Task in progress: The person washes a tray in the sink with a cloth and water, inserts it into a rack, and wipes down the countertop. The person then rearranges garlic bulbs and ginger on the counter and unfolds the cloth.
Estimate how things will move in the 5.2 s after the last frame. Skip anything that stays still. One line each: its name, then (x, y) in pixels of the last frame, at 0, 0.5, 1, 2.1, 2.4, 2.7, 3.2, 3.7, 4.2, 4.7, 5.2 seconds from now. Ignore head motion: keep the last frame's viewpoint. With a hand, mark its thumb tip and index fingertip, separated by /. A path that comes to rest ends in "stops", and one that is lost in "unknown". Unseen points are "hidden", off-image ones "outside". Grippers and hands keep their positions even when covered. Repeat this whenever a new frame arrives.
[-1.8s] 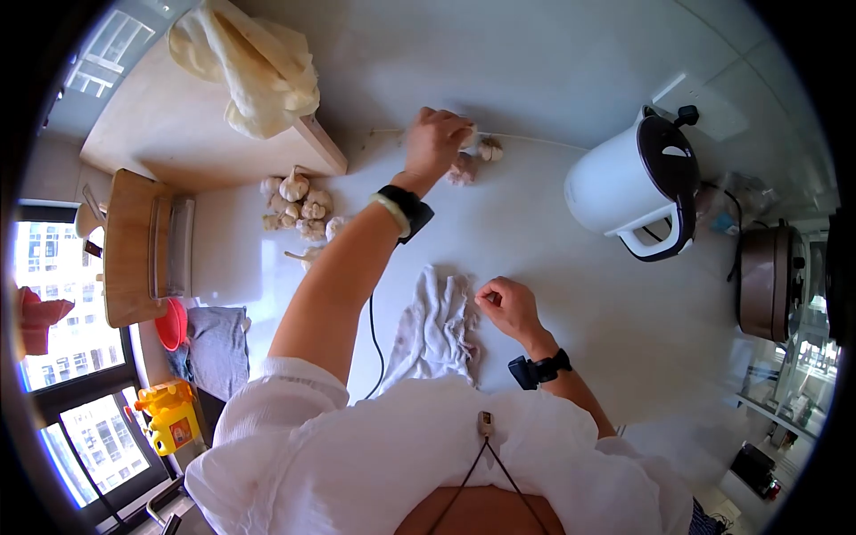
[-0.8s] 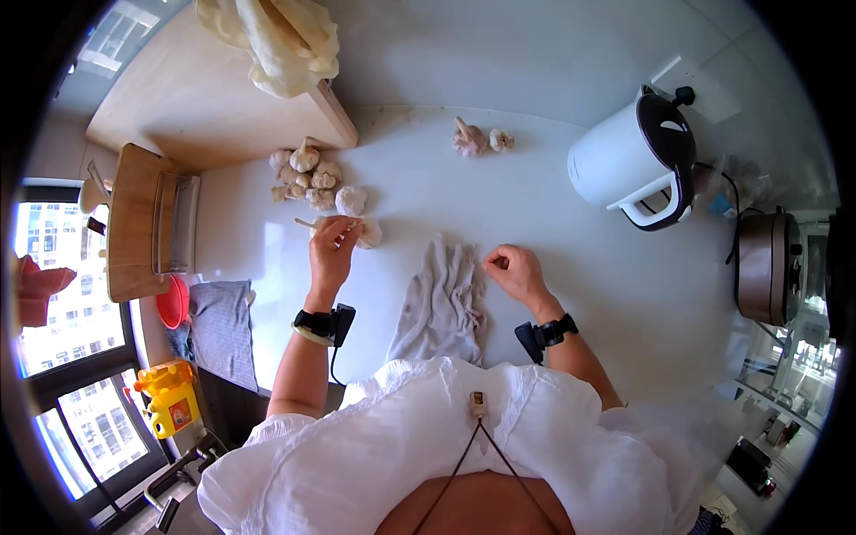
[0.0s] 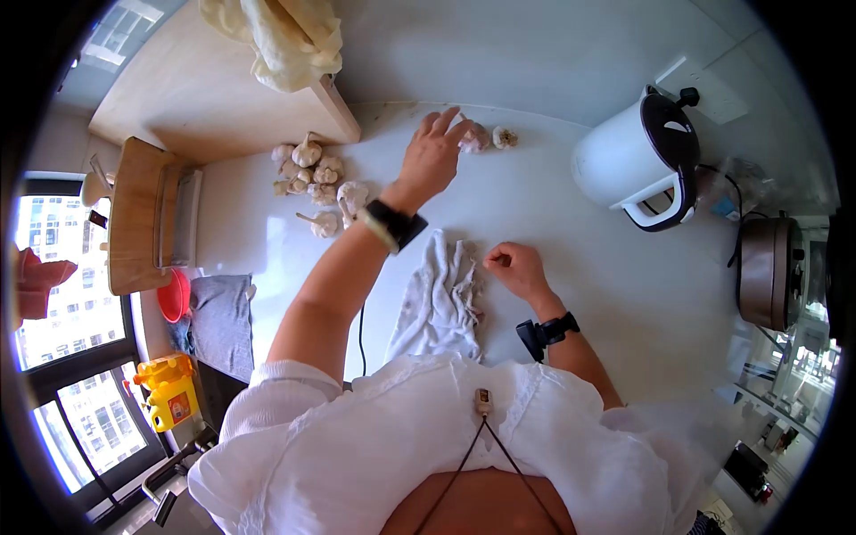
white cleaning cloth: (439, 300) (439, 300) (439, 300) (439, 300) (439, 300) (439, 300) (439, 300) (437, 299) (481, 279) (530, 262) (521, 286)
pinkish garlic bulb with stem: (472, 138) (467, 142) (336, 151) (324, 209) stops
small garlic bulb: (504, 136) (504, 136) (504, 136) (504, 136) (504, 136) (510, 140) (414, 194) (376, 246) (382, 252) (370, 259) (370, 259)
left hand: (454, 147)/(469, 124) (445, 136)/(455, 134) (322, 148)/(324, 142) (447, 172)/(448, 131) (505, 155)/(517, 121) (504, 153)/(513, 127) (417, 210)/(414, 177) (376, 262)/(370, 235) (384, 273)/(379, 247) (536, 361)/(535, 308) (509, 353)/(513, 337)
right hand: (489, 263)/(492, 262) (489, 262)/(491, 261) (487, 261)/(489, 260) (488, 262)/(489, 261) (492, 263)/(493, 262) (492, 261)/(493, 262) (491, 263)/(491, 263) (446, 285)/(466, 265) (516, 283)/(493, 274) (548, 338)/(544, 285) (541, 348)/(540, 306)

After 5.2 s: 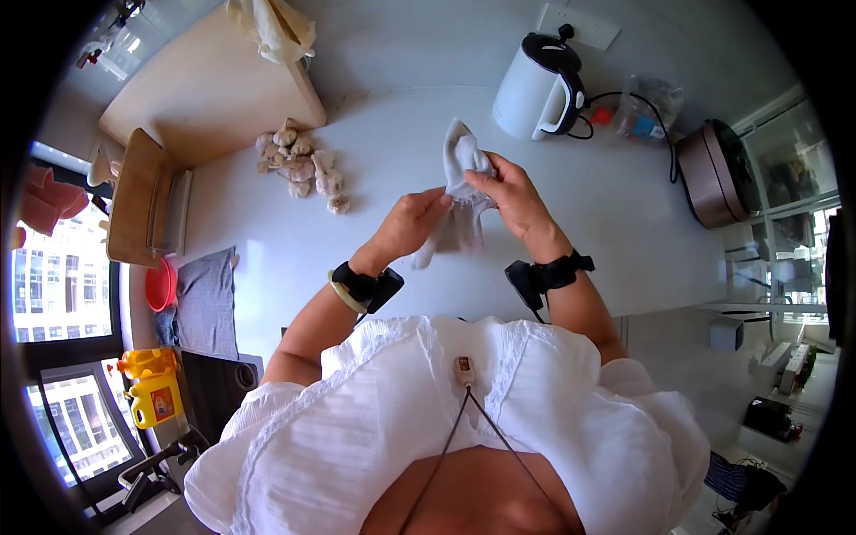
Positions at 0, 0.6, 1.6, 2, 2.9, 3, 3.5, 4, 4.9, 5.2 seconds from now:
white cleaning cloth: (460, 187) (454, 166) (380, 103) (346, 109) (355, 126) (357, 128) (356, 128) (387, 118) (399, 124) (411, 126)
left hand: (448, 199)/(453, 201) (391, 178)/(390, 177) (361, 127)/(377, 128) (342, 121)/(356, 120) (345, 117)/(353, 117) (347, 117)/(355, 117) (346, 115)/(353, 116) (372, 119)/(377, 122) (377, 136)/(388, 137) (379, 130)/(388, 132)
right hand: (469, 179)/(464, 163) (516, 169)/(502, 129) (389, 66)/(385, 58) (336, 79)/(331, 69) (325, 107)/(324, 107) (328, 112)/(327, 113) (340, 115)/(339, 115) (390, 109)/(386, 106) (384, 110)/(385, 93) (398, 108)/(408, 92)

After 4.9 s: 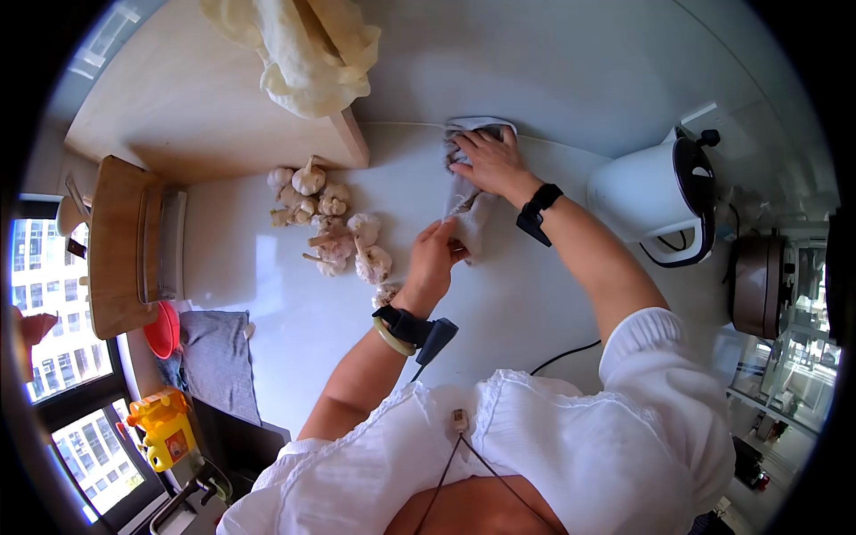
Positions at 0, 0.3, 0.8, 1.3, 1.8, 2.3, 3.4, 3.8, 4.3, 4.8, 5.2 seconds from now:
white cleaning cloth: (469, 181) (486, 186) (495, 186) (510, 207) (513, 199) (467, 275) (404, 441) (371, 465) (367, 451) (369, 458) (370, 463)
left hand: (451, 219)/(464, 221) (454, 210)/(466, 215) (453, 206)/(462, 215) (459, 234)/(447, 220) (478, 244)/(469, 207) (466, 306)/(454, 263) (438, 434)/(406, 449) (397, 456)/(380, 463) (364, 474)/(367, 469) (373, 480)/(372, 480) (380, 478)/(365, 482)
right hand: (456, 165)/(459, 137) (476, 165)/(490, 139) (491, 170)/(516, 149) (513, 196)/(548, 170) (497, 204)/(500, 174) (473, 282)/(461, 265) (422, 447)/(402, 457) (382, 461)/(374, 465) (376, 440)/(353, 447) (359, 442)/(358, 448) (364, 435)/(359, 441)

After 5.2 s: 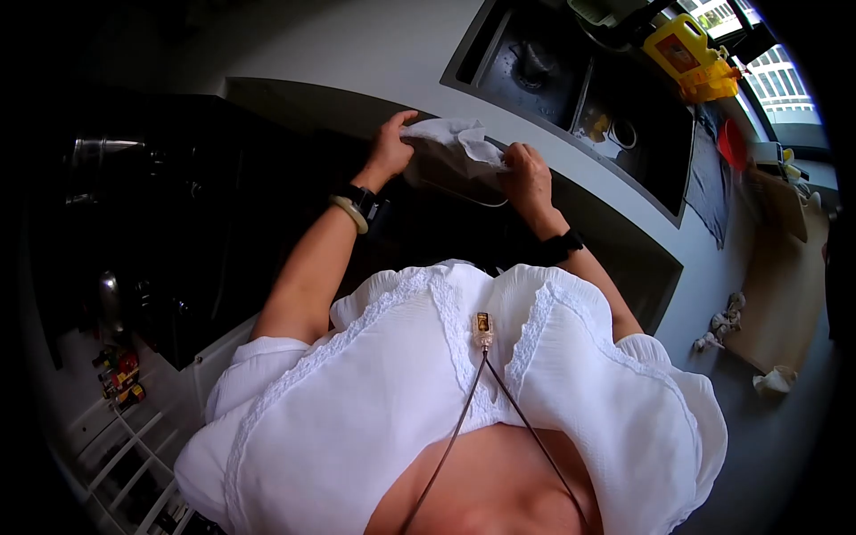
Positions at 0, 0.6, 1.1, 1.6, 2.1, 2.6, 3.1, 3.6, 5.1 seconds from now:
white cleaning cloth: (455, 144) (466, 156) (461, 154) (465, 146) (467, 157) (510, 142) (577, 241) (590, 250) (499, 214)
left hand: (410, 139)/(416, 115) (418, 119)/(417, 121) (400, 110)/(402, 108) (379, 108)/(389, 100) (382, 106)/(392, 102) (413, 137)/(410, 132) (499, 286)/(509, 282) (600, 182)/(597, 157) (438, 149)/(442, 135)
right hand: (511, 169)/(512, 159) (526, 162)/(528, 136) (530, 176)/(528, 164) (540, 171)/(541, 165) (551, 163)/(550, 154) (597, 153)/(603, 139) (621, 207)/(597, 179) (617, 214)/(602, 185) (590, 216)/(560, 210)

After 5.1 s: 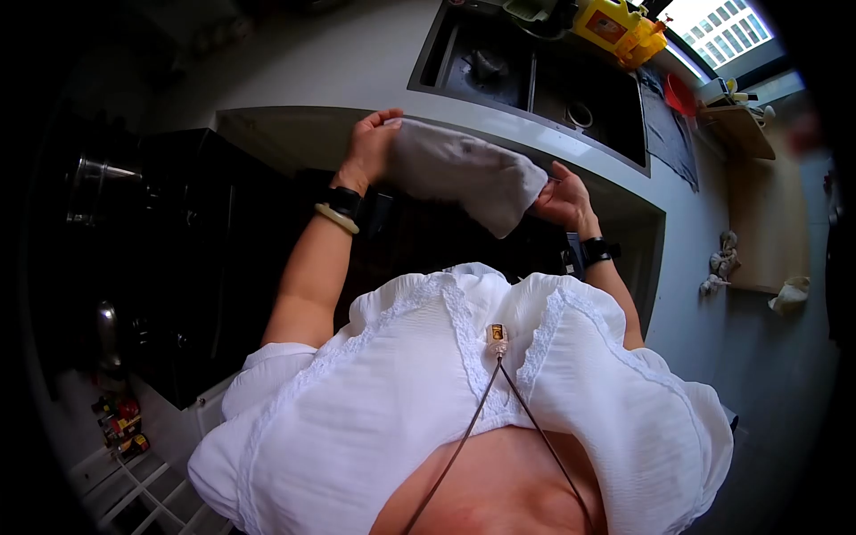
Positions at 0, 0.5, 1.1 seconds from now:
white cleaning cloth: (465, 171) (445, 150) (529, 182)
left hand: (401, 120)/(403, 110) (380, 118)/(385, 114) (492, 137)/(507, 111)
right hand: (551, 159)/(521, 159) (516, 150)/(503, 138) (593, 233)/(592, 207)

